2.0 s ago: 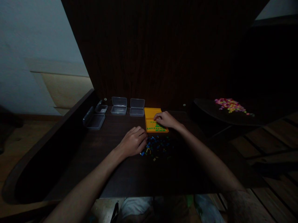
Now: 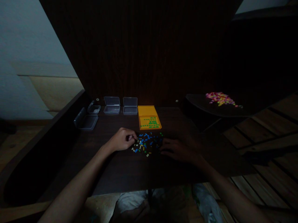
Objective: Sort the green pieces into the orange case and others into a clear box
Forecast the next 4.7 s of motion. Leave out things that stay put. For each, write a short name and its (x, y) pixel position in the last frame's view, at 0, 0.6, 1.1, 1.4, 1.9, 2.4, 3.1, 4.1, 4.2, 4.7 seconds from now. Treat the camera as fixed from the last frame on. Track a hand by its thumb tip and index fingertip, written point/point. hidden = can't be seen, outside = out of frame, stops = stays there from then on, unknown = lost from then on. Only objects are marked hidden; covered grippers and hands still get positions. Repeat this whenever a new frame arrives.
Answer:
small green piece: hidden hidden hidden (160, 151) (157, 145) (147, 118) (146, 118) hidden hidden hidden
right hand: (162, 153)/(160, 153) (163, 152)/(159, 152) (163, 152)/(160, 153) (161, 152)/(159, 153) (159, 144)/(158, 146) (148, 117)/(148, 118) (147, 117)/(147, 118) (152, 115)/(149, 116) (154, 115)/(150, 115) (154, 118)/(150, 119)

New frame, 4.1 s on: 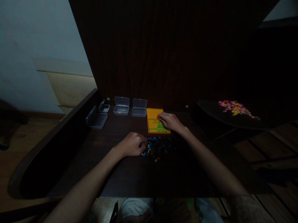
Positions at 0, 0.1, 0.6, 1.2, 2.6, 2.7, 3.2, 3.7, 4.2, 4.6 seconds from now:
small green piece: hidden hidden hidden hidden (148, 156) (147, 156) (151, 145) (153, 121) (154, 121) hidden
left hand: (143, 145)/(146, 148) (143, 145)/(146, 148) (143, 145)/(145, 148) (143, 145)/(146, 148) (141, 132)/(146, 129) (140, 130)/(144, 127) (138, 129)/(143, 127) (139, 131)/(143, 130) (140, 132)/(143, 132) (140, 133)/(143, 133)
right hand: (161, 119)/(157, 119) (163, 118)/(158, 119) (162, 122)/(158, 122) (164, 121)/(160, 121) (148, 158)/(148, 156) (148, 158)/(148, 155) (153, 145)/(153, 146) (155, 120)/(155, 122) (156, 120)/(154, 121) (158, 122)/(155, 122)

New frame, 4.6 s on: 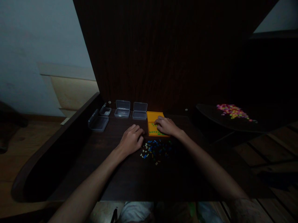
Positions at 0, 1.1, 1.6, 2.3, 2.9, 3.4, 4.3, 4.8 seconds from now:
small green piece: hidden (163, 145) (164, 141) (156, 127) (156, 127) hidden hidden hidden
small green piece: hidden hidden hidden hidden hidden (155, 143) (157, 129) (156, 129)
left hand: (140, 136)/(144, 136) (151, 151)/(152, 152) (152, 152)/(152, 153) (153, 153)/(153, 154) (152, 152)/(152, 154) (155, 145)/(156, 147) (152, 136)/(149, 133) (151, 138)/(152, 137)
right hand: (159, 125)/(155, 125) (166, 148)/(163, 148) (167, 142)/(164, 143) (158, 128)/(156, 129) (158, 128)/(155, 129) (162, 127)/(157, 128) (158, 130)/(156, 130) (157, 129)/(155, 129)

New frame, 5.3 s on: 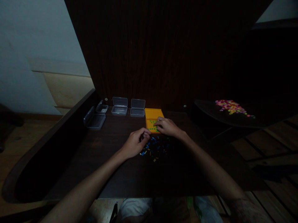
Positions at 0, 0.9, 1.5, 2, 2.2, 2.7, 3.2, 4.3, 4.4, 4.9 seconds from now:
right hand: (158, 127)/(153, 126) (155, 126)/(154, 127) (155, 125)/(154, 126) (158, 125)/(155, 125) (157, 125)/(154, 126) (160, 126)/(156, 126) (157, 126)/(152, 125) (170, 141)/(167, 139) (169, 141)/(166, 138) (168, 139)/(166, 139)

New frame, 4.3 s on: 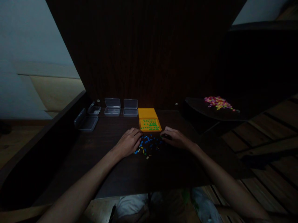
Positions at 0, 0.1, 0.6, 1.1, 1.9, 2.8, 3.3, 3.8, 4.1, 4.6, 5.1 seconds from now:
small green piece: (163, 136) (163, 136) (161, 136) (159, 135) (144, 123) (145, 120) (141, 125) (143, 124) (144, 124) hidden hidden
right hand: (164, 138)/(160, 137) (163, 138)/(159, 136) (161, 137)/(159, 137) (160, 134)/(158, 136) (144, 123)/(144, 124) (145, 119)/(144, 120) (142, 124)/(141, 125) (145, 125)/(143, 124) (144, 124)/(143, 124) (147, 122)/(143, 122) (151, 123)/(147, 124)

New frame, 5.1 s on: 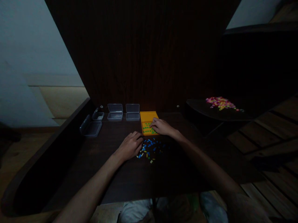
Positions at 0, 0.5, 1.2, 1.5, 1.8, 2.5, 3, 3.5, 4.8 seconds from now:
small green piece: hidden hidden hidden (147, 158) (149, 150) (151, 141) (149, 138) (142, 131) (150, 125)
left hand: (142, 143)/(143, 143) (145, 146)/(147, 147) (147, 161)/(149, 160) (147, 160)/(149, 161) (150, 152)/(151, 152) (152, 142)/(150, 140) (150, 139)/(149, 138) (143, 133)/(142, 132) (142, 142)/(148, 138)
right hand: (153, 127)/(150, 128) (156, 138)/(153, 140) (161, 143)/(159, 145) (161, 143)/(159, 144) (161, 143)/(158, 145) (153, 144)/(151, 143) (150, 140)/(148, 138) (143, 132)/(141, 132) (150, 124)/(150, 126)

